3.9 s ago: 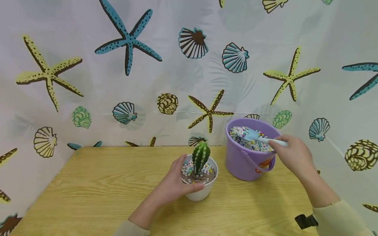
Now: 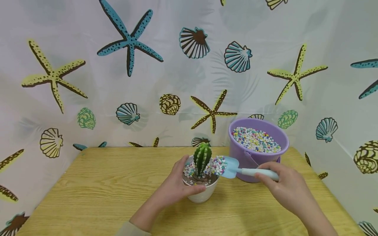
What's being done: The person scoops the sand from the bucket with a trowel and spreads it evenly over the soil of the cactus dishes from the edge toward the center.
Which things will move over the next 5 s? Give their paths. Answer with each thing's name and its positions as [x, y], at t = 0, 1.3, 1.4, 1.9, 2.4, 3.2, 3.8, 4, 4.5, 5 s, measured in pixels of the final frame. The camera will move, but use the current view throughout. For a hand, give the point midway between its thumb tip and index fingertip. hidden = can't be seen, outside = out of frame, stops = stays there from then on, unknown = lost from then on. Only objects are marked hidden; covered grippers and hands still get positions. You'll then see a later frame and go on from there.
light blue trowel: [243, 171] [238, 172] [237, 171] [237, 170] [238, 170] [240, 168] [241, 166] stops

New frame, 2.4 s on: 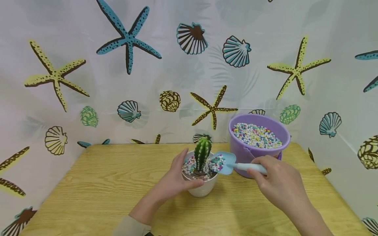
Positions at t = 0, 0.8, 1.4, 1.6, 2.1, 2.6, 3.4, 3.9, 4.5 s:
light blue trowel: [237, 166] [239, 164] [240, 163] [239, 162] [240, 161] [240, 160] [238, 159] [237, 159] [242, 154]
white pot with cactus: [200, 173] [202, 173] [204, 173] [204, 173] [205, 174] stops
left hand: [185, 158] [188, 158] [189, 159] [189, 160] [190, 160] [191, 160] stops
right hand: [233, 164] [234, 162] [235, 162] [234, 162] [235, 162] [236, 161] [235, 161] [233, 160] [239, 155]

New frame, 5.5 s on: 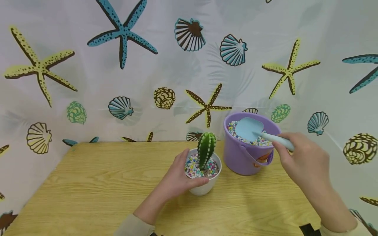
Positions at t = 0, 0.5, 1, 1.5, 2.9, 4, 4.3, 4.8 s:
light blue trowel: [263, 135] [274, 132] [275, 134] [270, 137] [258, 134] [254, 133] [255, 133] [260, 133]
right hand: [257, 138] [266, 133] [265, 133] [261, 134] [246, 134] [242, 133] [245, 133] [251, 133]

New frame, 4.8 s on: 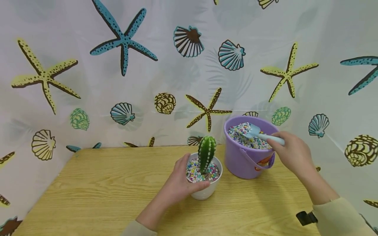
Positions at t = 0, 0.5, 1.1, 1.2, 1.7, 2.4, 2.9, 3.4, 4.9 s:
light blue trowel: [260, 136] [263, 139] [264, 139] [264, 140] [264, 142] [265, 142] [263, 144] [258, 152] [239, 170]
right hand: [251, 136] [253, 139] [254, 141] [253, 141] [254, 142] [254, 142] [254, 144] [250, 151] [234, 168]

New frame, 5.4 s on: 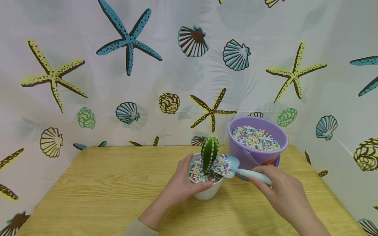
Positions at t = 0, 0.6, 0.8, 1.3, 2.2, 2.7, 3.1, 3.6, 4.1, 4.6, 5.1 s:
light blue trowel: [240, 171] [240, 170] [239, 169] [240, 168] [240, 167] [240, 166] [240, 166] [239, 166] stops

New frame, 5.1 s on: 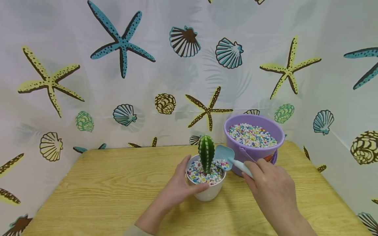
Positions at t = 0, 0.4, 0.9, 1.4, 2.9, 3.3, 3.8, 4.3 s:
light blue trowel: [233, 161] [234, 161] [233, 160] [231, 161] [260, 141] [268, 139] [275, 140] [275, 139]
right hand: [228, 165] [228, 164] [228, 163] [227, 164] [252, 145] [259, 140] [263, 138] [263, 137]

